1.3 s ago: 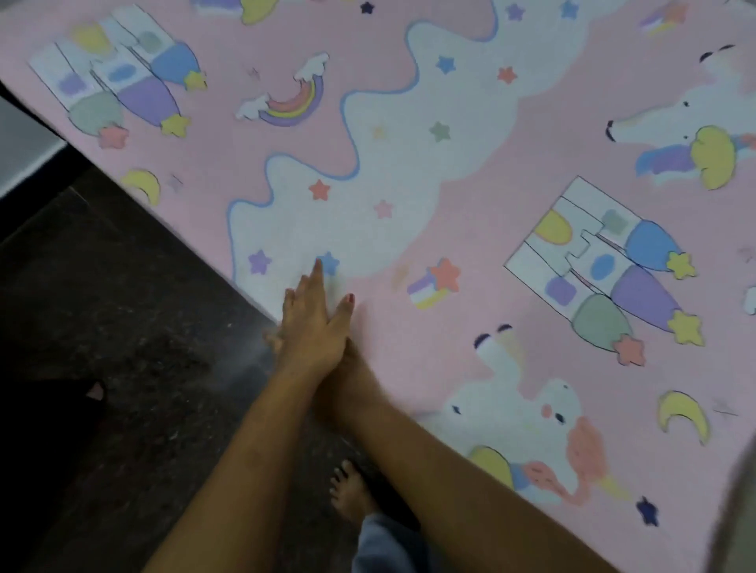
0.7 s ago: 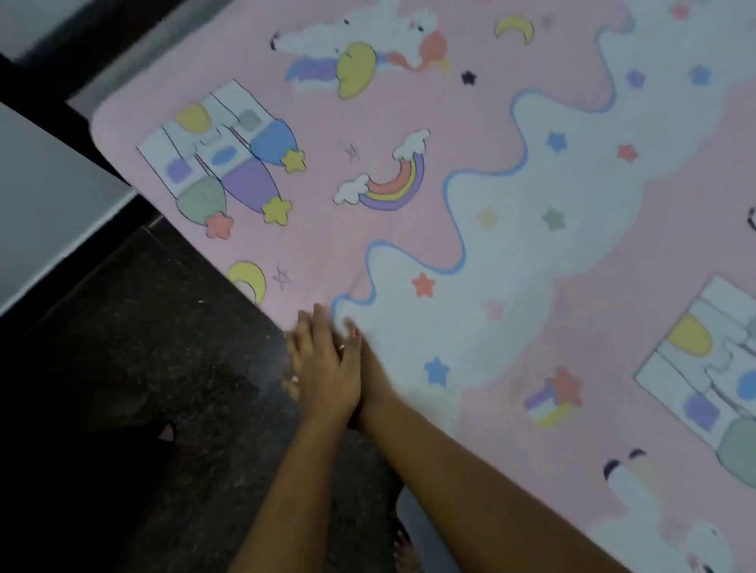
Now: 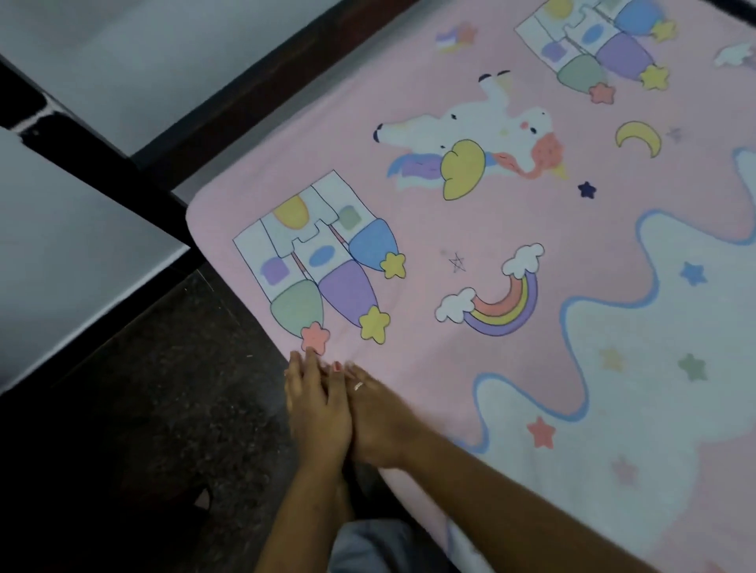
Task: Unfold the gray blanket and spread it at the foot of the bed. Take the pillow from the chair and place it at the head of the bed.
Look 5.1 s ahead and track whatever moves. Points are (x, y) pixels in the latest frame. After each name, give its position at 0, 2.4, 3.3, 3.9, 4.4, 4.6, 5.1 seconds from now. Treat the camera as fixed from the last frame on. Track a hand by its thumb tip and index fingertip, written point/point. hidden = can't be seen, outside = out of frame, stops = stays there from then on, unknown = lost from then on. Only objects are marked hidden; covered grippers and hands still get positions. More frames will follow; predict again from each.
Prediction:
left hand: (335, 360)/(308, 338) (239, 177)/(245, 171) unknown
right hand: (322, 421)/(304, 375) (235, 172)/(242, 146) unknown

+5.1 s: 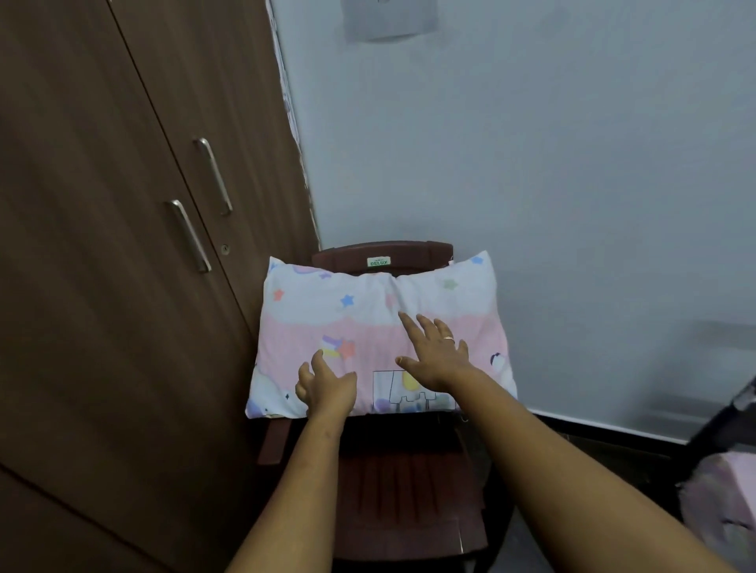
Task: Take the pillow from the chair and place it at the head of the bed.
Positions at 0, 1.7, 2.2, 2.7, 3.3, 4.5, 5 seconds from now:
pink and white patterned pillow: (378, 340) (377, 327) (401, 274) (453, 255) (571, 288) outside outside
right hand: (397, 355)/(403, 309) (351, 285)/(369, 284) (434, 219)/(449, 238) (524, 206)/(514, 229) (731, 288)/(693, 293) outside outside

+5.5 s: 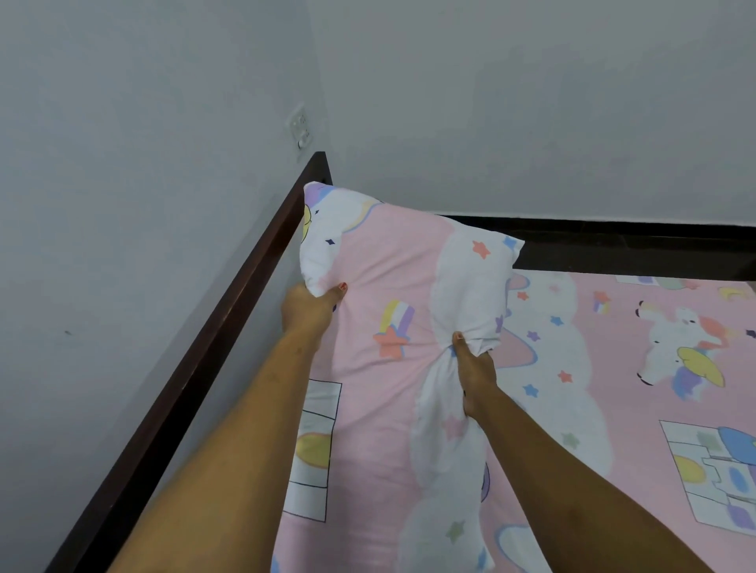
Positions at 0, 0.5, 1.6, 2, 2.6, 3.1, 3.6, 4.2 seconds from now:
pink and white patterned pillow: (390, 408) (384, 394) (365, 389) stops
left hand: (342, 284)/(332, 296) (345, 287)/(335, 294) (374, 369)/(365, 362) (433, 380)/(431, 372) (610, 427)/(602, 406) outside outside (740, 569)/(723, 530)
right hand: (455, 332)/(459, 343) (443, 333)/(444, 346) (385, 379)/(397, 362) (418, 451)/(411, 428) (608, 416)/(618, 400) outside outside outside

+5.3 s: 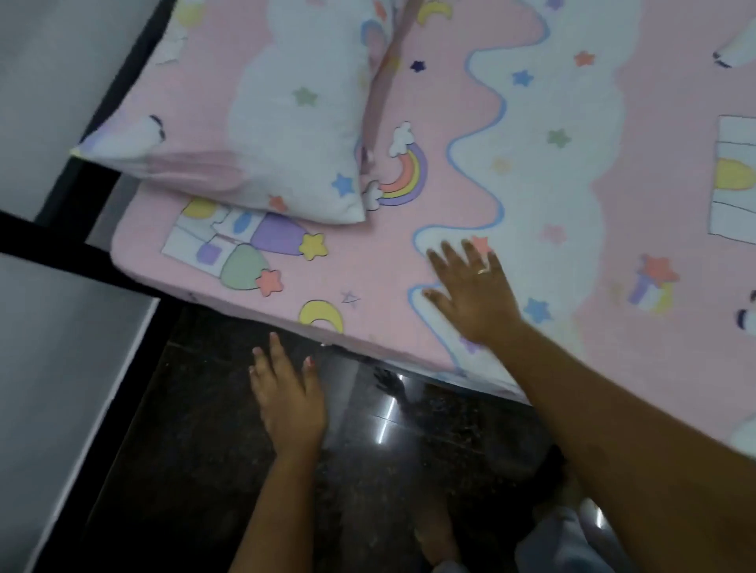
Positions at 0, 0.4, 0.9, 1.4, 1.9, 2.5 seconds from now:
pink and white patterned pillow: (260, 77) (260, 77) (260, 77) (269, 54) (268, 56) (269, 78)
left hand: (308, 361)/(272, 336) (292, 377)/(255, 351) (288, 305)/(257, 284) (280, 239)/(269, 242) (279, 156)/(274, 187) (307, 202)/(278, 208)
right hand: (424, 280)/(435, 259) (323, 398)/(293, 354) (346, 163)/(373, 170) (308, 146)/(297, 164) (307, 66)/(357, 114) (324, 134)/(367, 108)

